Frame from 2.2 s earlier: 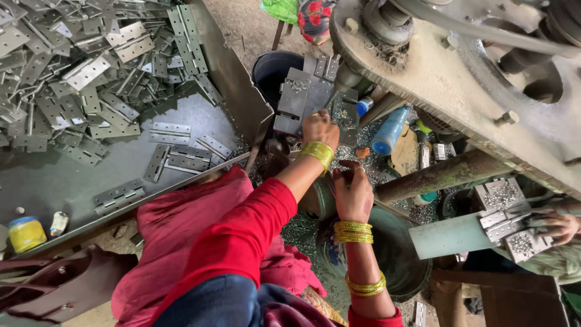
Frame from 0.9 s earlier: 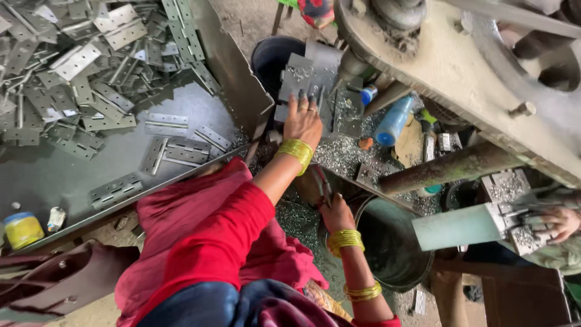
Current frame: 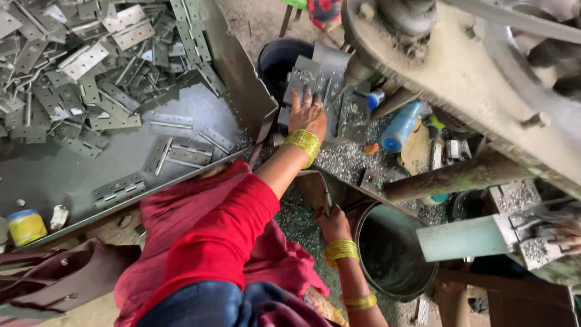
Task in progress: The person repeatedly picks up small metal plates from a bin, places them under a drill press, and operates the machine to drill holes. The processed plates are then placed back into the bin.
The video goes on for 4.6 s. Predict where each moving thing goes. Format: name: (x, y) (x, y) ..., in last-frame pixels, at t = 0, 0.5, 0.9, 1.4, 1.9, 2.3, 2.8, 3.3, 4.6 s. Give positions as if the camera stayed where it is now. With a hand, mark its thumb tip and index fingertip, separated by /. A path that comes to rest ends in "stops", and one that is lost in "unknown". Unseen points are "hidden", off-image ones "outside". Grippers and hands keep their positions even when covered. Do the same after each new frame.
drill press feed lever: (326, 195) (329, 195) (339, 177) (341, 171) (334, 170) (333, 172) (328, 179) (329, 179) (328, 192)
steel hinge: (191, 152) (191, 152) (194, 150) (238, 138) (293, 122) (319, 120) (320, 105) (322, 100) (323, 82)
left hand: (318, 117)/(317, 114) (327, 101)/(325, 87) (215, 158)/(212, 141) (187, 156)/(185, 141) (293, 137)/(298, 129) (325, 141)/(325, 127) (325, 128)/(316, 124) (325, 125)/(318, 120) (325, 112)/(323, 100)
right hand: (317, 210)/(328, 211) (322, 213)/(329, 210) (358, 174)/(367, 168) (354, 163)/(363, 156) (344, 165)/(356, 161) (342, 171)/(350, 164) (332, 194)/(344, 183) (329, 197)/(341, 191) (322, 207)/(337, 201)

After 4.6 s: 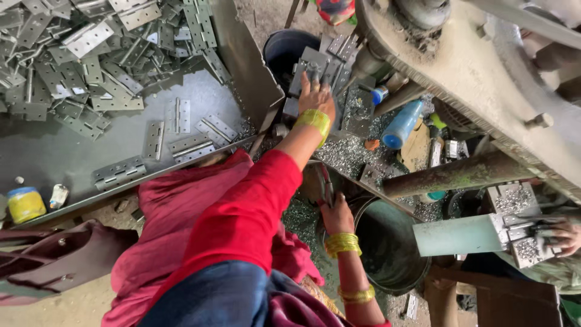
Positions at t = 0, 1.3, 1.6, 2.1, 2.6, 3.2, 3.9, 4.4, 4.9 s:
drill press feed lever: (327, 186) (325, 189) (328, 181) (330, 178) (330, 179) (331, 179) (334, 165) (333, 167) (324, 190)
steel hinge: hidden (330, 97) (328, 94) (330, 84) (334, 77) (329, 69) stops
steel hinge: (191, 148) (191, 148) (191, 148) (191, 148) (191, 148) (191, 148) (262, 146) (325, 117) (323, 103)
left hand: (328, 105)/(327, 93) (327, 121)/(319, 117) (323, 121)/(320, 113) (325, 106)/(321, 101) (329, 104)/(327, 94) (276, 135)/(283, 126) (249, 139)/(254, 127) (319, 136)/(315, 130) (323, 121)/(324, 106)
right hand: (320, 200)/(335, 195) (320, 200)/(335, 195) (326, 197)/(334, 193) (330, 190)/(336, 191) (328, 195)/(339, 192) (338, 192)/(342, 186) (346, 166)/(356, 163) (339, 170)/(348, 166) (316, 206)/(324, 205)

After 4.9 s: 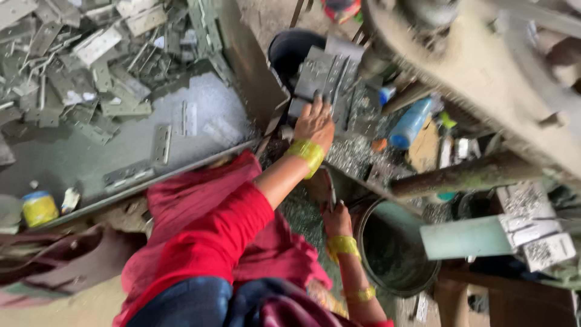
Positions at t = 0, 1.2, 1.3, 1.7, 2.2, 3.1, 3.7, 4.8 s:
drill press feed lever: (330, 191) (332, 195) (333, 193) (333, 194) (339, 169) (330, 196) (332, 190) (336, 187)
steel hinge: (329, 104) (337, 85) (335, 84) (340, 75) hidden hidden hidden hidden
steel hinge: hidden hidden hidden hidden (329, 122) (334, 101) (332, 94) (332, 76)
left hand: (329, 122)/(330, 107) (336, 107)/(335, 93) (334, 111)/(334, 99) (337, 99)/(333, 87) (326, 139)/(335, 134) (333, 122)/(330, 111) (330, 121)/(326, 117) (335, 103)/(336, 89)
right hand: (322, 207)/(331, 206) (326, 205)/(336, 205) (322, 207)/(332, 207) (323, 205)/(333, 208) (348, 170)/(363, 163) (324, 204)/(337, 201) (321, 205)/(332, 206) (330, 205)/(335, 205)

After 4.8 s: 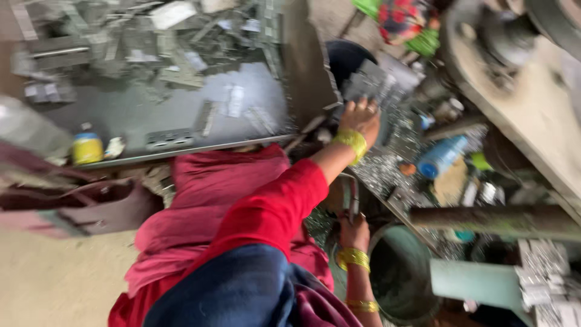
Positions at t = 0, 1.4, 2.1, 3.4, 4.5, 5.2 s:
drill press feed lever: (352, 200) (369, 204) (365, 187) (345, 204) (356, 198) (359, 182)
steel hinge: (379, 91) (425, 88) (425, 88) (425, 88) (425, 88) hidden
steel hinge: (205, 118) (378, 171) (368, 123) (372, 119) (382, 96) hidden
left hand: (374, 118)/(377, 105) (374, 167)/(377, 163) (358, 124)/(361, 114) (360, 140)/(359, 132) (373, 119)/(373, 107) (353, 149)/(358, 148)
right hand: (342, 216)/(347, 217) (379, 189)/(387, 166) (382, 183)/(393, 172) (338, 218)/(349, 220) (349, 215)/(359, 217) (353, 200)/(367, 198)

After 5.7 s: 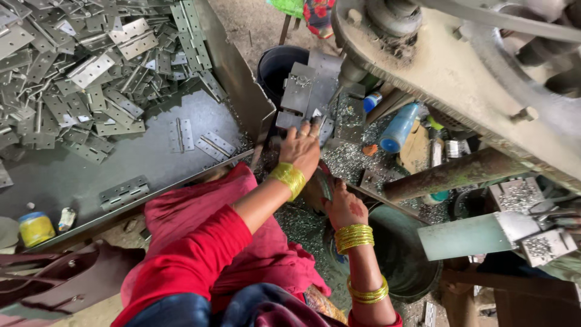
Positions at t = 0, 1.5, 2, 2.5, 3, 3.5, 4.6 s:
drill press feed lever: (326, 182) (328, 198) (324, 205) (334, 176) (333, 159) (335, 160) (328, 180)
steel hinge: (320, 125) (320, 97) (324, 86) (322, 80) stops
steel hinge: (182, 135) (182, 135) (182, 135) (182, 135) (189, 143) (171, 156) (320, 113)
left hand: (316, 144)/(313, 134) (321, 119)/(317, 117) (327, 112)/(321, 100) (243, 152)/(252, 142) (201, 152)/(195, 147) (182, 153)/(169, 143) (319, 137)/(315, 138)
right hand: (325, 200)/(340, 186) (327, 209)/(336, 213) (322, 218)/(334, 212) (343, 192)/(358, 181) (347, 158)/(359, 154) (342, 161)/(354, 156) (326, 196)/(344, 186)

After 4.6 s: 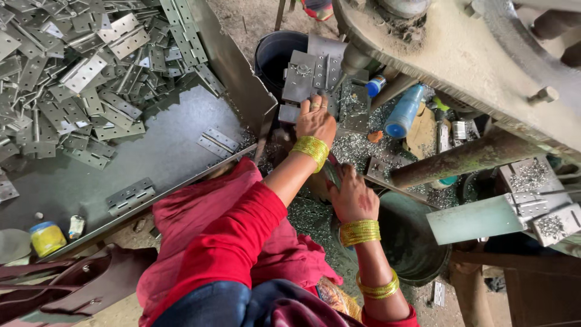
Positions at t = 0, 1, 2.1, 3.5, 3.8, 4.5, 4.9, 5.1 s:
drill press feed lever: (334, 170) (338, 175) (334, 184) (330, 191) (332, 167) (334, 163) (334, 166) (334, 169)
steel hinge: (322, 102) (321, 102) (322, 90) (322, 72) (323, 45) (323, 45) hidden hidden
steel hinge: hidden hidden hidden hidden (321, 110) (320, 122) (322, 109) (320, 108)
left hand: (322, 126)/(319, 127) (326, 135)/(319, 140) (321, 121)/(315, 124) (320, 98)/(318, 86) (310, 134)/(315, 120) (316, 135)/(314, 128) (328, 131)/(315, 120) (326, 129)/(313, 118)
right hand: (332, 186)/(350, 174) (333, 188)/(346, 180) (330, 199)/(342, 197) (324, 206)/(334, 204) (340, 179)/(357, 165) (345, 170)/(349, 163) (340, 172)/(346, 164) (333, 177)/(344, 168)

